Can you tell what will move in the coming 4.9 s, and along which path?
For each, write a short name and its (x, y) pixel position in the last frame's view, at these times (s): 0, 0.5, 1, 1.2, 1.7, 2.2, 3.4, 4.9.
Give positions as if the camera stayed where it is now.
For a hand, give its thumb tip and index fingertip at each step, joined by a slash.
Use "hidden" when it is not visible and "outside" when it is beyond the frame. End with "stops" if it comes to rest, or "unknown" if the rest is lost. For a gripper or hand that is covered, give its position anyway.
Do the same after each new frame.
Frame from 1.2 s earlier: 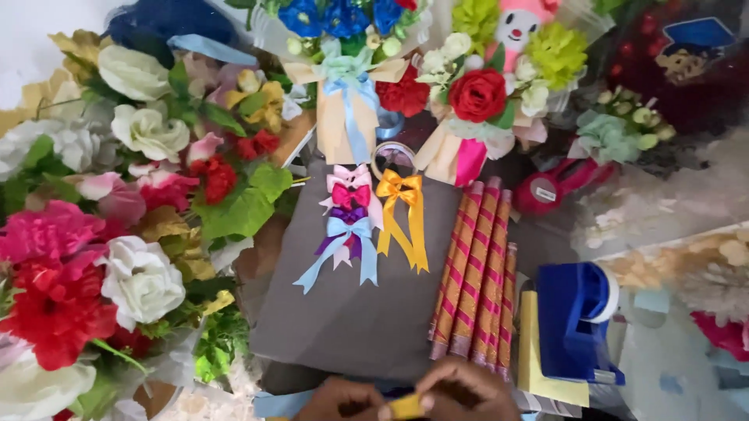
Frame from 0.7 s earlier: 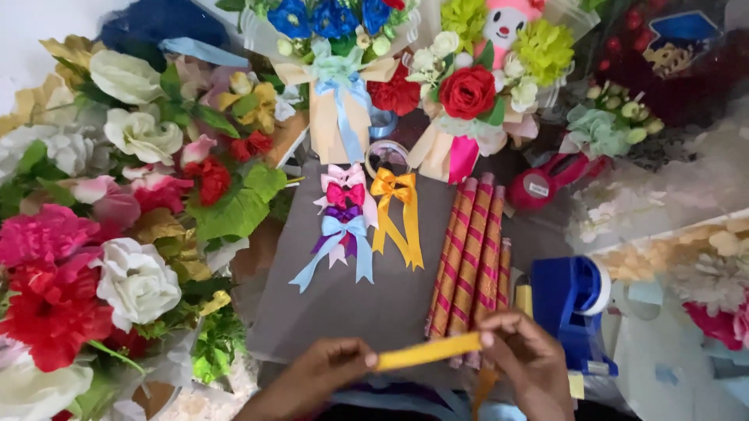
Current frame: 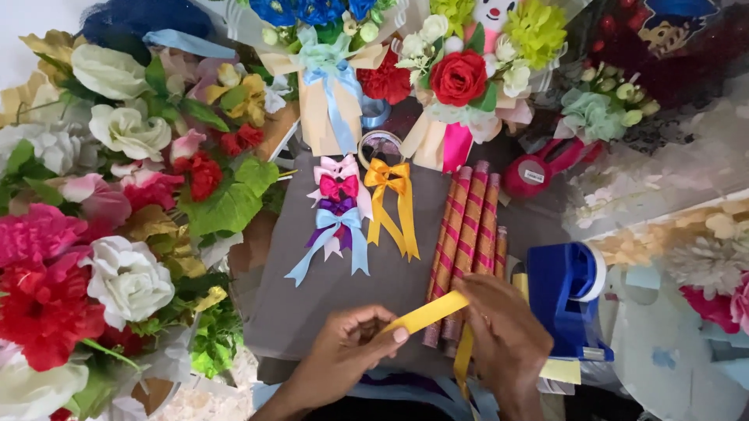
long yellow satin ribbon: (428, 313) (443, 336) (462, 328) (463, 355) (448, 358) (459, 308) (435, 316) (433, 319)
left hand: (404, 335)/(406, 343) (372, 345)/(378, 359) (267, 234)/(266, 259) (306, 261)/(311, 279) (450, 346)/(462, 381) (414, 332)/(427, 358) (442, 340)/(460, 338) (427, 287)/(447, 291)
right hand: (456, 303)/(462, 284) (520, 339)/(511, 337) outside outside (455, 372)/(456, 336) (508, 302)/(516, 277) (433, 310)/(424, 289) (443, 308)/(430, 300)

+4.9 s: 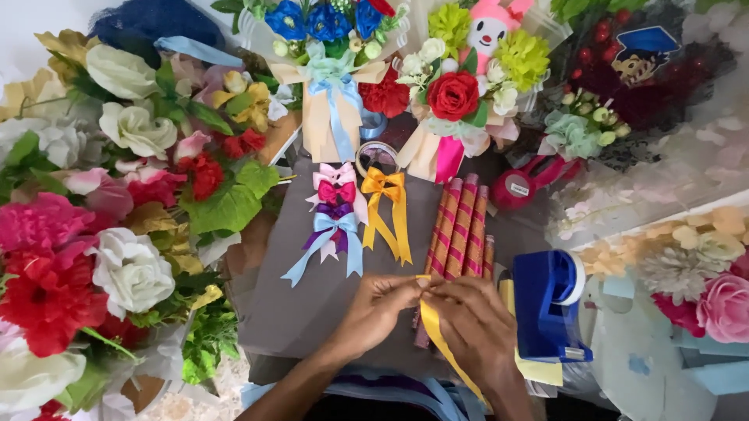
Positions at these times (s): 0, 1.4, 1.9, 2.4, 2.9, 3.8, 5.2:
long yellow satin ribbon: (428, 313) (410, 301) (389, 284) (399, 288) (404, 287) (443, 277) (409, 274)
left hand: (423, 284)/(442, 288) (373, 288)/(387, 308) (384, 277)/(415, 287) (410, 273)/(407, 238) (415, 267)/(415, 226) (437, 347)/(448, 303) (427, 298)/(429, 241)
right hand: (438, 302)/(426, 295) (456, 278)/(442, 261) (401, 316)/(396, 322) (395, 333)/(388, 338) (397, 350)/(390, 353) (479, 205)/(458, 214) (402, 318)/(397, 309)

